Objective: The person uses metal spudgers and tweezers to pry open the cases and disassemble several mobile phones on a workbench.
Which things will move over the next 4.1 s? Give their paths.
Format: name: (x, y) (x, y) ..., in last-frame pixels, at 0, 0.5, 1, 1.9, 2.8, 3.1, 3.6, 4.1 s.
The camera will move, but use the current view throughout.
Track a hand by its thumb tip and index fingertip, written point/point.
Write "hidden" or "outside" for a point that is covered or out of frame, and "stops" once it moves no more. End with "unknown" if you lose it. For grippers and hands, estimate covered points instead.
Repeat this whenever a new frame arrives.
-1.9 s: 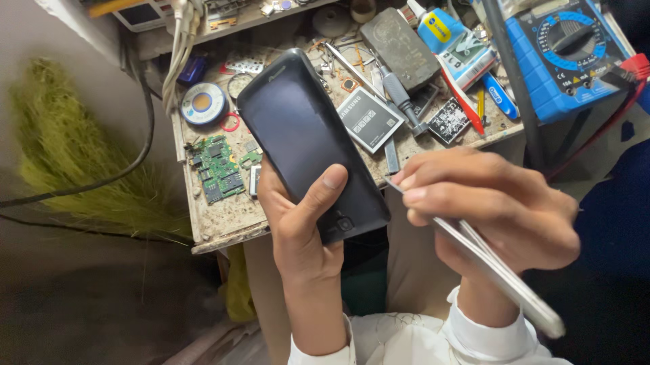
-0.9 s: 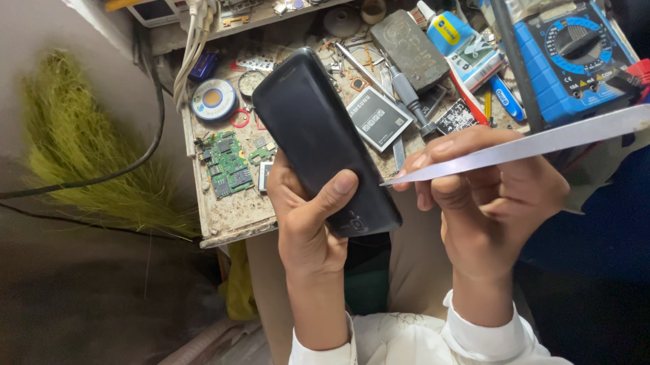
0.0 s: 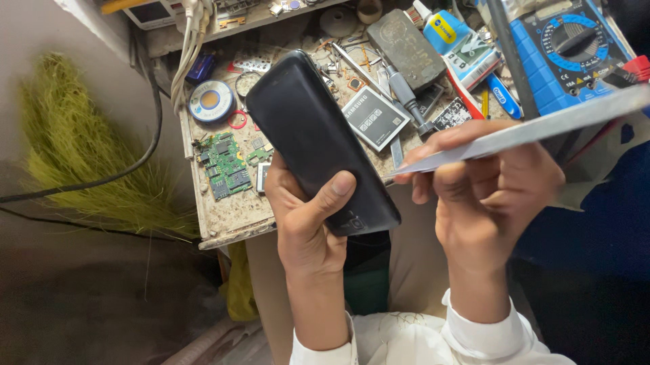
black smartphone: (322, 142) (317, 142) (319, 142) (318, 145) (327, 150) (328, 151) (281, 173) (294, 228)
metal tweezers: (518, 136) (522, 168) (517, 186) (480, 263) (494, 263) (558, 197) (419, 145) (429, 147)
left hand: (351, 175)/(317, 124) (341, 171)/(308, 126) (347, 174)/(312, 127) (351, 175)/(312, 125) (384, 173)/(325, 130) (382, 170)/(325, 132) (330, 184)/(271, 157) (357, 229)/(274, 206)
right hand: (449, 162)/(443, 148) (437, 174)/(449, 160) (426, 183)/(444, 166) (414, 228)/(423, 204) (421, 223)/(432, 196) (453, 192)/(455, 167) (381, 237)/(383, 179) (383, 207)/(393, 192)

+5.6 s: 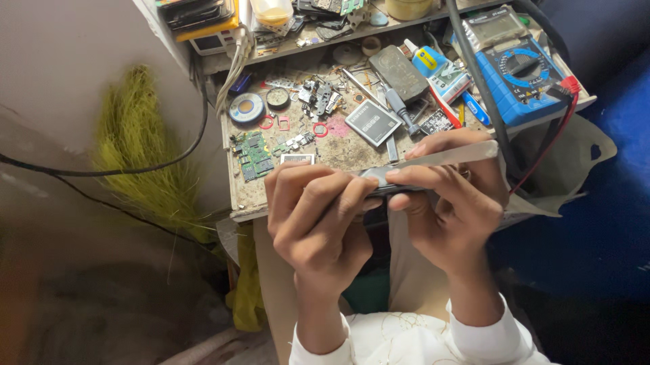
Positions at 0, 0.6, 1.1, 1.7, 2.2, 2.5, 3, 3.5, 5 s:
black smartphone: (361, 186) (301, 155) (315, 162) (326, 164) (364, 172) (378, 180) (387, 196) (384, 191) (398, 207)
metal tweezers: (442, 158) (472, 91) (361, 80) (368, 91) stops
left hand: (368, 203)/(367, 175) (275, 169)/(257, 158) (299, 172)/(283, 162) (318, 174)/(313, 154) (361, 178)/(353, 160) (362, 186)/(345, 167) (394, 194)/(380, 177) (371, 196)/(378, 179) (416, 214)/(390, 190)
right hand: (378, 190)/(395, 167) (451, 108)/(480, 46) (379, 99)/(375, 91) (368, 158)/(361, 140) (377, 171)/(385, 152) (395, 172)/(404, 148) (391, 184)/(401, 173) (378, 206)/(392, 173) (424, 220)/(417, 191)

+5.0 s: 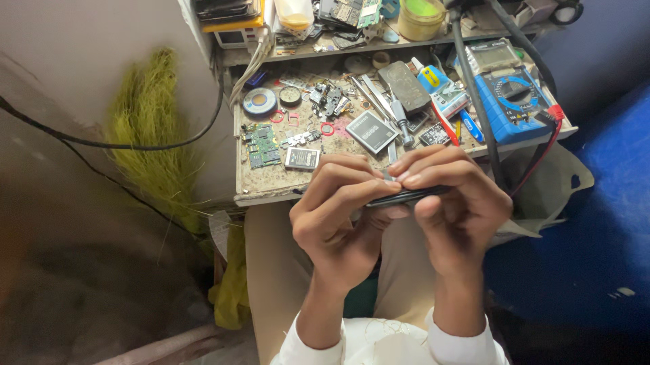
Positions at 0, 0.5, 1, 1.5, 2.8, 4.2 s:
black smartphone: (398, 196) (419, 187) (425, 177) (410, 181) (403, 189) (407, 194)
left hand: (414, 204)/(392, 178) (420, 195)/(407, 171) (402, 184)/(394, 161) (391, 189)/(387, 175) (383, 189)/(369, 174) (387, 209)/(389, 183)
right hand: (421, 206)/(415, 184) (461, 190)/(443, 169) (470, 191)/(458, 165) (411, 192)/(435, 176) (441, 191)/(429, 171) (431, 204)/(422, 176)

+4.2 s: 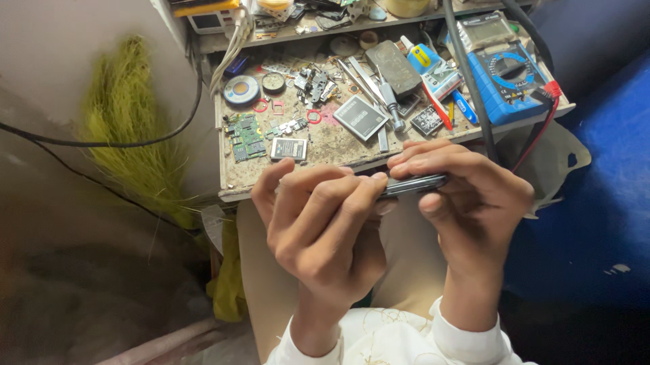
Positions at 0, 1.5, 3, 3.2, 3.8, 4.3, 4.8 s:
black smartphone: (398, 187) (379, 174) (412, 141) (397, 136) (553, 219) (567, 190) (518, 178)
whitish plastic bag: (543, 164) (543, 164) (543, 164) (543, 164) (543, 164) (543, 164) (521, 161)
left hand: (378, 204)/(379, 176) (377, 181)/(359, 163) (397, 170)/(383, 163) (383, 157)/(375, 171) (568, 272)/(564, 245) (503, 220)/(516, 196) (473, 224)/(477, 217)
right hand: (424, 197)/(414, 166) (401, 169)/(411, 152) (426, 155)/(441, 124) (386, 186)/(437, 112) (586, 241)/(564, 231) (576, 202)/(580, 186) (533, 185)/(516, 175)

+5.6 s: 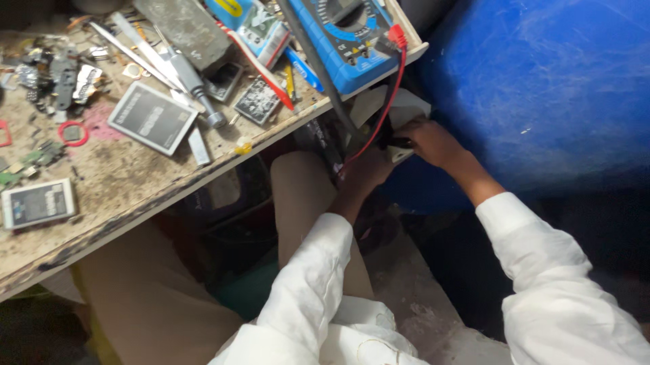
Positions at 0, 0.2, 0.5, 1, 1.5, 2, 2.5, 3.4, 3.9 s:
black smartphone: (400, 142) (393, 142) (393, 133) (387, 139) hidden hidden hidden hidden hidden
whitish plastic bag: (391, 117) (385, 117) (385, 112) (378, 118) (377, 118) (375, 127) (378, 114) (381, 117) (385, 110)
left hand: (387, 156)/(382, 158) (385, 161)/(378, 159) (367, 146)/(363, 141) (361, 147)/(359, 143) (376, 152)/(374, 150) (372, 153)/(371, 154) (370, 159)/(367, 156) (366, 154)/(365, 157) (374, 152)/(375, 149)
right hand: (410, 144)/(392, 133) (410, 142)/(394, 133) (408, 139)/(393, 131) (389, 140)/(383, 134) (386, 138)/(386, 123) (383, 131)/(386, 126) (369, 119)/(362, 106) (371, 120)/(377, 101) (373, 123)/(370, 112)

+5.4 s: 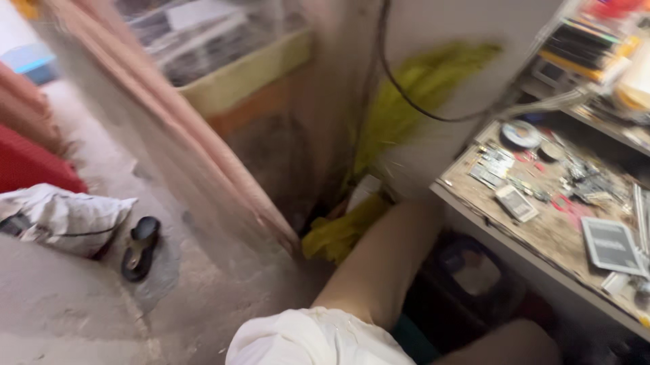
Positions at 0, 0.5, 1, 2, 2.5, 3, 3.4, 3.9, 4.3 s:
gold smartphone: hidden hidden hidden (533, 322) (530, 324) (533, 218) (522, 220) (522, 231) (533, 234)
right hand: (513, 262)/(518, 257) (455, 211)/(459, 209) (556, 262)/(560, 250) outside outside outside outside outside outside

